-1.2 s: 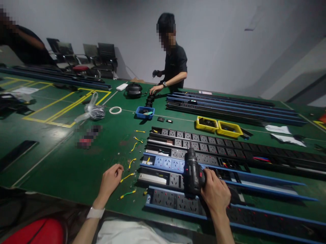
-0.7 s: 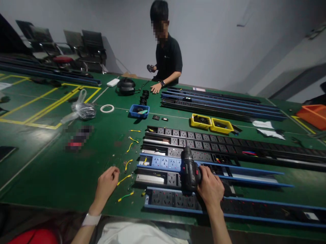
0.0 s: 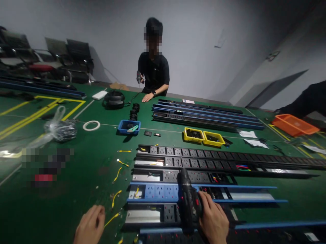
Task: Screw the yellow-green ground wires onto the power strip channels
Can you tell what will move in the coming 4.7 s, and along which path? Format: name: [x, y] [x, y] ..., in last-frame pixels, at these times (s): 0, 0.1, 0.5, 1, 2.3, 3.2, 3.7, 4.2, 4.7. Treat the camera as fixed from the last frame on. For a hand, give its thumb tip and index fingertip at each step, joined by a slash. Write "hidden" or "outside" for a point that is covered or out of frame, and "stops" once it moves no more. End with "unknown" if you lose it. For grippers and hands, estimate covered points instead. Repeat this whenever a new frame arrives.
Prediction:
black cordless drill: [188, 202] [187, 202] [188, 193] [185, 195] hidden outside outside outside outside
yellow-green ground wire: [121, 241] [121, 241] [121, 241] outside outside hidden hidden hidden hidden
left hand: [101, 211]/[104, 210] [101, 211]/[105, 209] [91, 212]/[96, 212] outside/[116, 234] outside outside outside outside outside
right hand: [202, 206]/[198, 192] [202, 205]/[198, 192] [197, 204]/[196, 191] [193, 204]/[195, 191] unknown

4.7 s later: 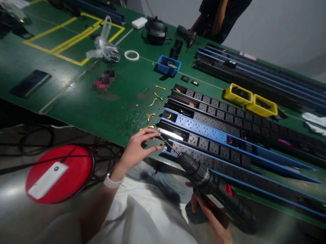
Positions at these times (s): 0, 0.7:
black cordless drill: [214, 188] [223, 186]
left hand: [160, 146]/[160, 135] [156, 144]/[157, 143]
right hand: [197, 198]/[194, 186] [211, 198]/[205, 187]

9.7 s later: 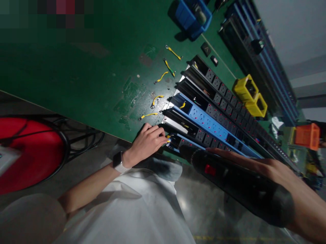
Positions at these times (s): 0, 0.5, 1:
black cordless drill: hidden [238, 176] [226, 164]

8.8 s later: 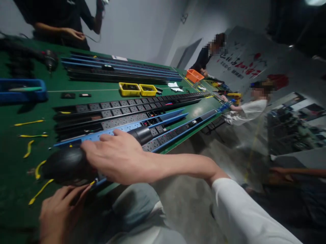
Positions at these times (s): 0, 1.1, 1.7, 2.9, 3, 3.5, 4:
black cordless drill: [79, 163] [88, 163] [86, 170] [96, 161] [97, 161] [93, 159] [101, 161]
yellow-green ground wire: [91, 184] hidden hidden [86, 182] [87, 182] [21, 219] [21, 219]
left hand: [87, 190]/[92, 185] [89, 183]/[88, 186] stops
right hand: [163, 164]/[173, 168] [98, 150]/[99, 154] [94, 152]/[96, 157] [104, 157]/[103, 155] [106, 156]/[102, 153] [101, 153]/[98, 153] [107, 157]/[103, 157]

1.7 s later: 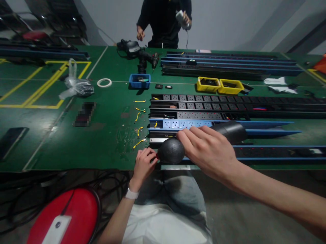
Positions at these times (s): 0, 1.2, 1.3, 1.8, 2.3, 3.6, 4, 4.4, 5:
black cordless drill: [177, 149] [182, 145] [182, 146] [181, 143] [186, 147] stops
yellow-green ground wire: hidden [158, 154] [159, 155] [149, 160] stops
right hand: [185, 138]/[186, 143] [189, 146]/[189, 143] [189, 145]/[188, 141] [188, 141]/[187, 140] [192, 147]/[189, 145] [194, 145]/[190, 144] stops

